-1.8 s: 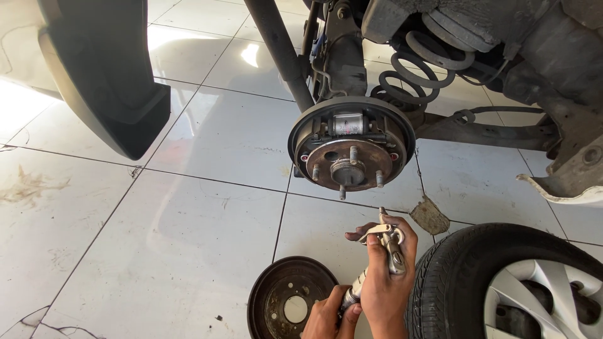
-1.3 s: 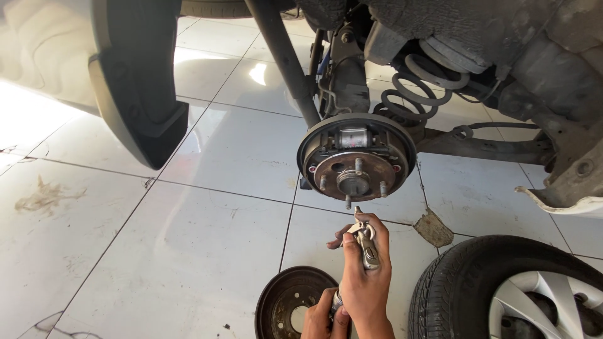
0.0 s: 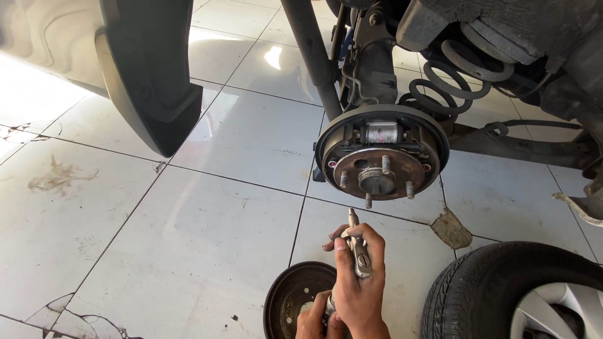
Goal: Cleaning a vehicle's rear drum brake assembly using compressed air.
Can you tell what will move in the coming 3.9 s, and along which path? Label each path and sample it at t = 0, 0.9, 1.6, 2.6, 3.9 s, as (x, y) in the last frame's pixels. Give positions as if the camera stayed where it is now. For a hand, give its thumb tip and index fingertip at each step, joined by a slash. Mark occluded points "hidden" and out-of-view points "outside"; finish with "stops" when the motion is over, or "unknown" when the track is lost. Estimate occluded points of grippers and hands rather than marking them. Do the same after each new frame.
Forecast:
silver air blow gun: (359, 253) (352, 251) (342, 213) (410, 233) (489, 246)
orange air hose with metal coupler: (330, 311) (329, 312) (336, 278) (375, 296) (422, 309)
left hand: (342, 308)/(335, 289) (342, 308)/(337, 292) (345, 272)/(347, 265) (387, 296)/(383, 277) (443, 311)/(428, 277)
right hand: (342, 241)/(351, 227) (332, 239)/(338, 224) (326, 206)/(333, 192) (388, 218)/(406, 202) (462, 229)/(487, 214)

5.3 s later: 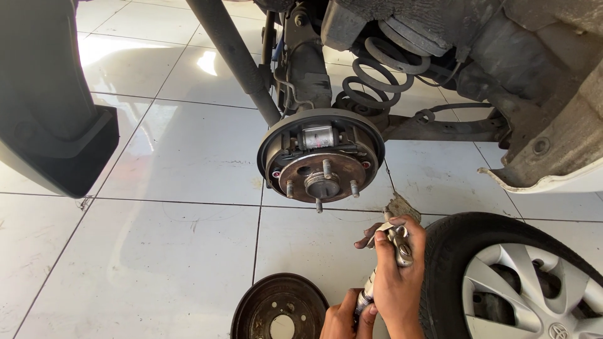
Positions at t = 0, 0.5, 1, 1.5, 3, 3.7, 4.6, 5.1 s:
silver air blow gun: (399, 247) (396, 240) (396, 239) (387, 239) (406, 249) (416, 248) (409, 223) (420, 218)
left hand: (376, 304)/(366, 293) (375, 300)/(366, 290) (373, 300)/(364, 292) (367, 300)/(360, 295) (382, 310)/(373, 304) (378, 311)/(365, 295) unknown
right hand: (381, 236)/(391, 221) (377, 231)/(384, 215) (376, 230)/(382, 214) (370, 230)/(373, 216) (387, 241)/(390, 227) (397, 239)/(402, 223) (394, 219)/(399, 200) (404, 213)/(406, 197)

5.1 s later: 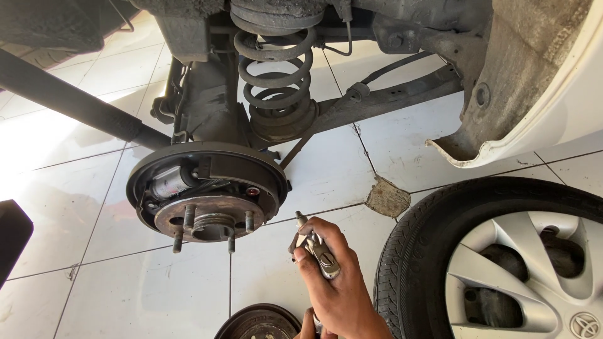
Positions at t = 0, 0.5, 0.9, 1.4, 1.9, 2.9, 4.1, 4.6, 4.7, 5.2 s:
silver air blow gun: (320, 254) (323, 256) (320, 252) (304, 266) (299, 277) (302, 288) (213, 331) (148, 335) (171, 335) outside
orange air hose with metal coupler: hidden (320, 328) (319, 322) (317, 330) (322, 338) outside outside outside outside outside
right hand: (297, 255)/(302, 231) (300, 256)/(305, 230) (297, 251)/(301, 229) (285, 267)/(286, 248) (280, 277)/(282, 257) (282, 283)/(285, 265) outside/(201, 296) outside/(139, 312) (150, 334)/(159, 309) outside

